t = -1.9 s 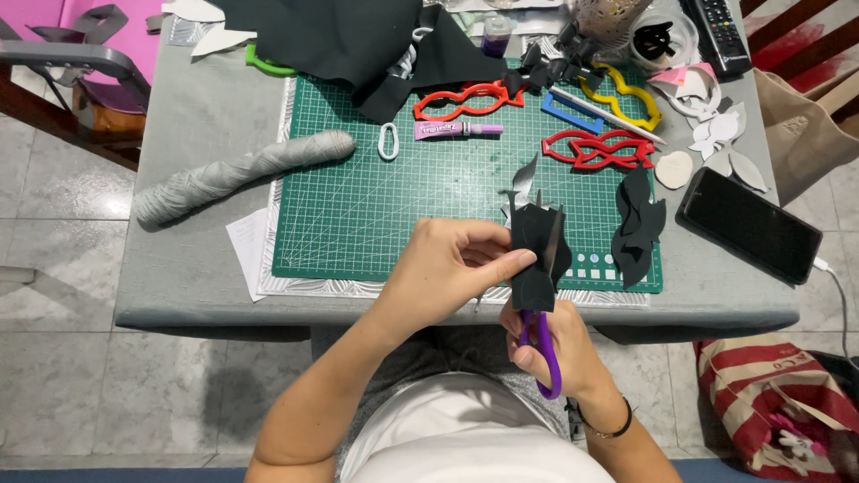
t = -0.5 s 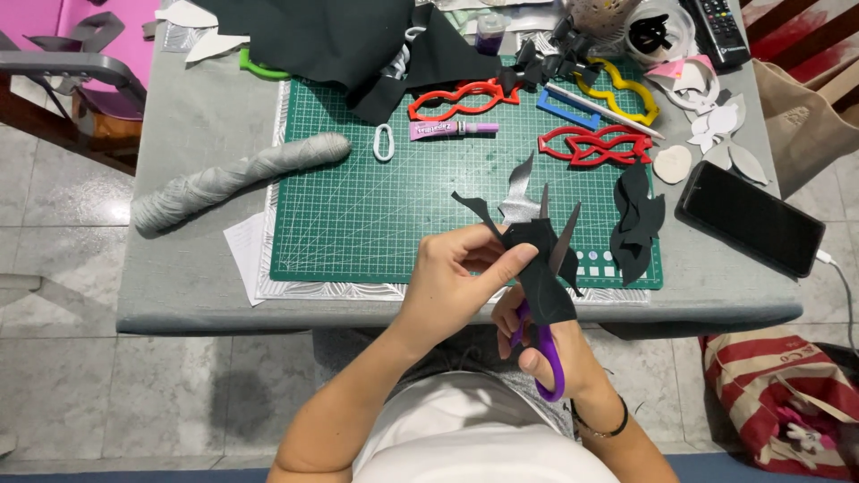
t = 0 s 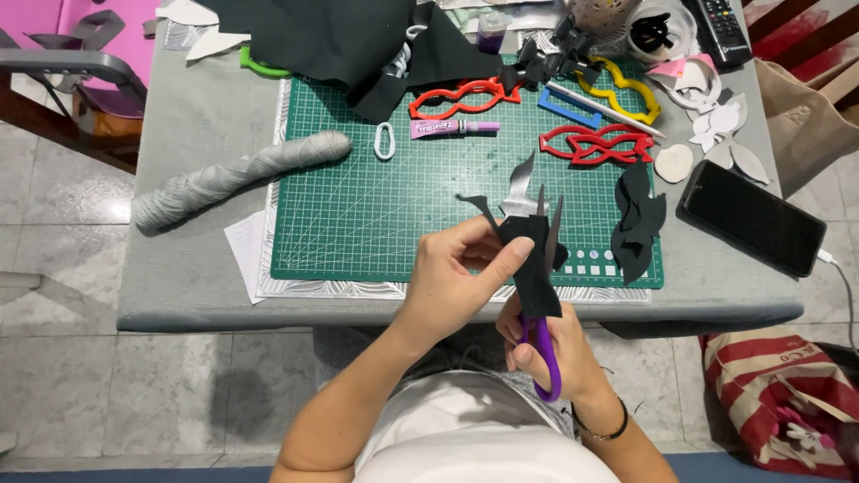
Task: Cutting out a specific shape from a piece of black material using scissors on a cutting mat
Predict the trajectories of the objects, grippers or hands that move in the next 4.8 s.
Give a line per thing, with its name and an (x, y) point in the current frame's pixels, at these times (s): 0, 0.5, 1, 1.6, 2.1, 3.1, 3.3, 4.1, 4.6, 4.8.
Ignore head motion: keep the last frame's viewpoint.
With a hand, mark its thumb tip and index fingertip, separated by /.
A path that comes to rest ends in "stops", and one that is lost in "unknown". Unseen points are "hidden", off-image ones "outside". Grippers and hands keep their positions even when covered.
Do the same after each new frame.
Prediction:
purple-handled scissors: (541, 311) (549, 308) (549, 305) (551, 302) (589, 281) (583, 260) (603, 253) (520, 316) (524, 309) (526, 312)
black rectangular piece of material: (532, 263) (536, 277) (525, 282) (519, 283) (455, 245) (490, 276) (497, 262) (477, 237) (480, 243) (482, 243)
left hand: (527, 248)/(513, 258) (535, 255)/(521, 268) (534, 259)/(514, 276) (529, 257)/(520, 268) (465, 228)/(472, 234) (503, 292)/(502, 286) (491, 263)/(487, 257) (498, 249)/(464, 275) (505, 258)/(494, 267) (508, 259)/(500, 264)
right hand: (520, 352)/(516, 343) (528, 354)/(520, 352) (532, 358)/(518, 361) (525, 347)/(551, 350) (534, 292)/(561, 286) (524, 289)/(557, 285) (533, 272)/(571, 277) (499, 363)/(501, 351) (501, 352)/(511, 341) (502, 354)/(512, 343)

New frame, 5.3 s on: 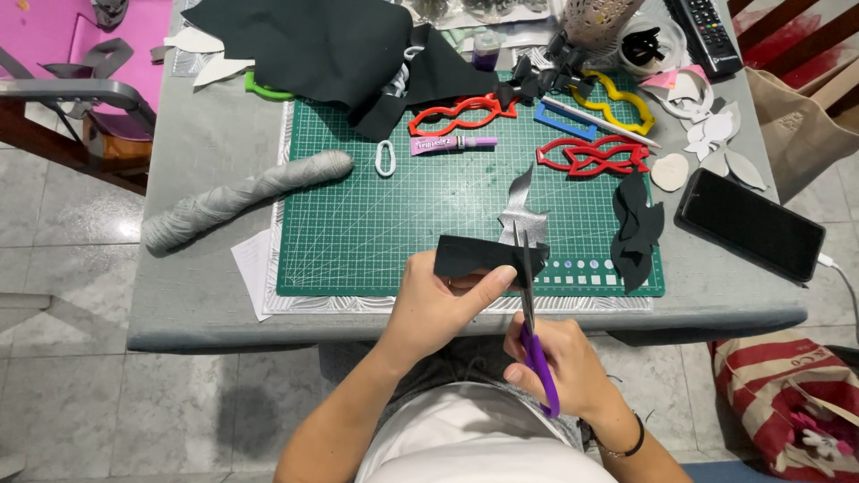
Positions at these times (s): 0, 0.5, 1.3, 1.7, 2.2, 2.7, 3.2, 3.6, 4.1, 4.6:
purple-handled scissors: (532, 326) (531, 322) (532, 321) (541, 317) (546, 309) stops
black rectangular piece of material: (483, 258) (491, 278) (499, 288) (507, 260) (500, 237) (507, 225) (517, 220) (526, 225) (528, 227) (540, 237)
left hand: (509, 275)/(505, 280) (521, 269)/(514, 274) (527, 278)/(518, 287) (529, 272)/(513, 310) (514, 267)/(507, 265) (511, 257)/(506, 250) (512, 252)/(511, 251) (520, 260)/(520, 264) (518, 265)/(522, 269) (520, 268)/(525, 270)
right hand: (507, 368)/(522, 363) (515, 362)/(512, 354) (502, 354)/(508, 357) (513, 351)/(513, 353) (536, 358)/(527, 346) (527, 361)/(531, 347) (523, 359)/(538, 352) (521, 372)/(529, 350) (526, 367)/(540, 356) (526, 377)/(532, 352)

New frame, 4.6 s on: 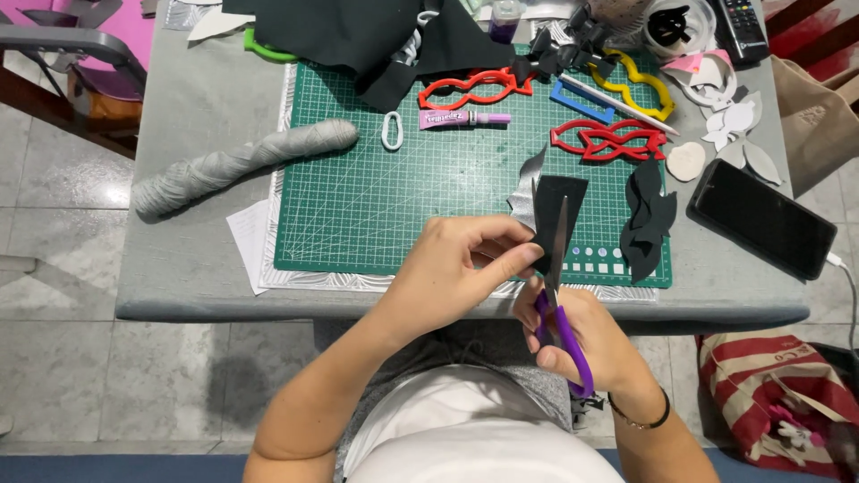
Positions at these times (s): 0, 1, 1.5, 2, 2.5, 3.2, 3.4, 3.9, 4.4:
black rectangular piece of material: (556, 219) (559, 232) (552, 230) (544, 236) (546, 238) (551, 240) stops
left hand: (533, 249)/(538, 253) (531, 262)/(536, 265) (528, 239)/(532, 232) (532, 243)/(531, 241) (533, 247)/(534, 242) (545, 237)/(541, 233) (541, 239)/(538, 239) (543, 238)/(540, 237) (549, 244)/(547, 242)
right hand: (531, 362)/(536, 337) (533, 357)/(552, 337) (524, 345)/(550, 337) (506, 345)/(520, 334) (503, 331)/(517, 328) (531, 346)/(514, 327) (529, 354)/(517, 325) (528, 341)/(520, 330) (529, 351)/(523, 325)

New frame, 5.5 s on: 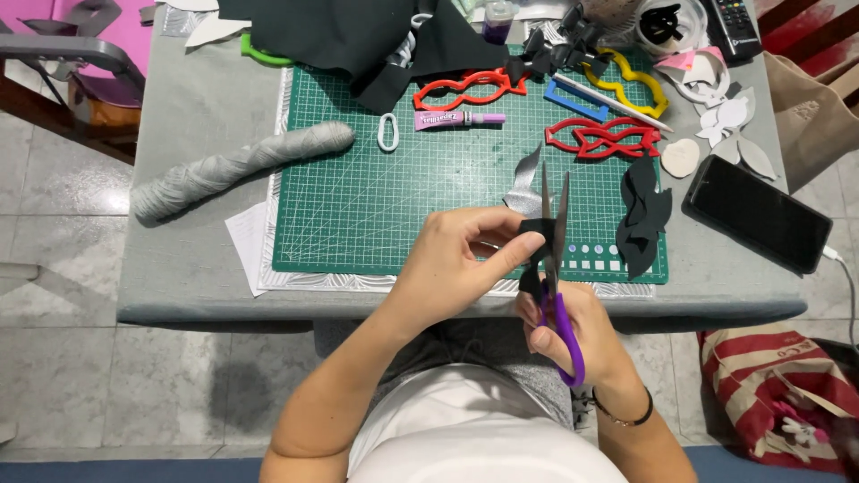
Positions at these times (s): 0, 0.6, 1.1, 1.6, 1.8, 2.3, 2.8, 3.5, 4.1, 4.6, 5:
purple-handled scissors: (554, 286) (559, 289) (558, 291) (568, 300) (569, 300) (566, 300) (563, 298) (545, 297) (631, 259) (555, 255) (724, 372)
black rectangular piece of material: (536, 250) (533, 237) (528, 226) (517, 244) (518, 243) (516, 243) (517, 241) (527, 249) (456, 239) (416, 325) (575, 283)
left hand: (533, 241)/(536, 242) (531, 237)/(535, 239) (533, 228)/(532, 227) (521, 247)/(528, 246) (519, 247)/(525, 248) (519, 248)/(526, 247) (526, 238)/(530, 232) (528, 248)/(531, 248) (452, 238)/(452, 233) (414, 322)/(414, 322) (573, 286)/(567, 286)
right hand: (526, 335)/(536, 331) (523, 333)/(545, 338) (526, 350)/(538, 326) (552, 369)/(564, 339) (551, 367)/(565, 337) (543, 359)/(572, 346) (539, 355)/(562, 344) (511, 345)/(526, 338) (556, 283)/(592, 293) (550, 273)/(554, 260) (679, 395)/(697, 392)

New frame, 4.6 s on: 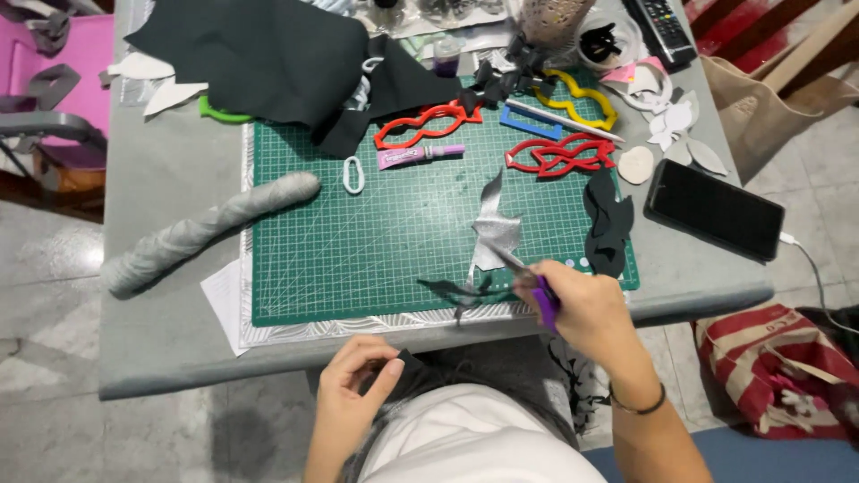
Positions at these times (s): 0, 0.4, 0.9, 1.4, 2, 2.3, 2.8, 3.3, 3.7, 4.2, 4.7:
purple-handled scissors: (529, 278) (706, 372) (707, 366) (648, 310) (588, 254) (579, 258) (573, 260) (550, 303) (522, 332) stops
black rectangular piece of material: (400, 365) (548, 307) (607, 189) hidden hidden hidden hidden hidden hidden hidden hidden
pointed black scrap with silver backing: (494, 233) (494, 233) (494, 233) (506, 212) (510, 262) (500, 269) (492, 273) (483, 266) (485, 273) stops
left hand: (398, 363)/(398, 362) (546, 310)/(541, 310) (607, 207)/(592, 190) (473, 241)/(491, 244) (490, 271)/(500, 250) (497, 280)/(496, 260) (502, 272)/(497, 260) (495, 265)/(494, 264) (501, 271)/(499, 271) (502, 277)/(492, 289) (504, 277)/(492, 291)
right hand: (526, 296)/(529, 282) (667, 400)/(683, 395) (661, 382)/(677, 379) (603, 336)/(615, 329) (534, 270)/(559, 275) (523, 278)/(552, 279) (516, 282)/(545, 283) (528, 343)/(521, 337) (504, 372)/(508, 358) (502, 370)/(510, 361) (500, 371)/(517, 366)

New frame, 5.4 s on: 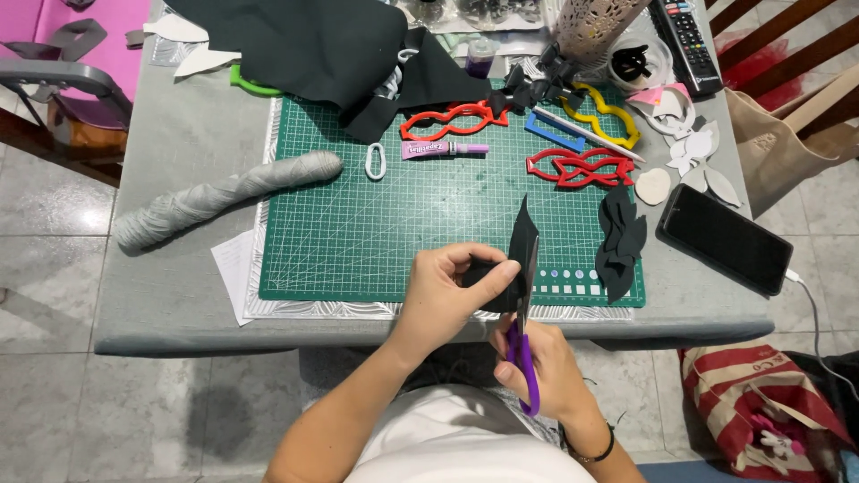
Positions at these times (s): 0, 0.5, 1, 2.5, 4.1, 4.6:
purple-handled scissors: (522, 329) (522, 330) (520, 331) (485, 253) (522, 312) (520, 325)
pointed black scrap with silver backing: (507, 271) (507, 273) (507, 276) (472, 202) (501, 253) (510, 277)
left hand: (513, 268)/(510, 269) (512, 270)/(510, 270) (513, 261)/(510, 263) outside (507, 251)/(493, 231) (518, 258)/(513, 269)
right hand: (497, 368)/(512, 363) (495, 363)/(509, 369) (494, 365)/(510, 368) (456, 279)/(470, 289) (506, 353)/(502, 350) (496, 366)/(502, 366)

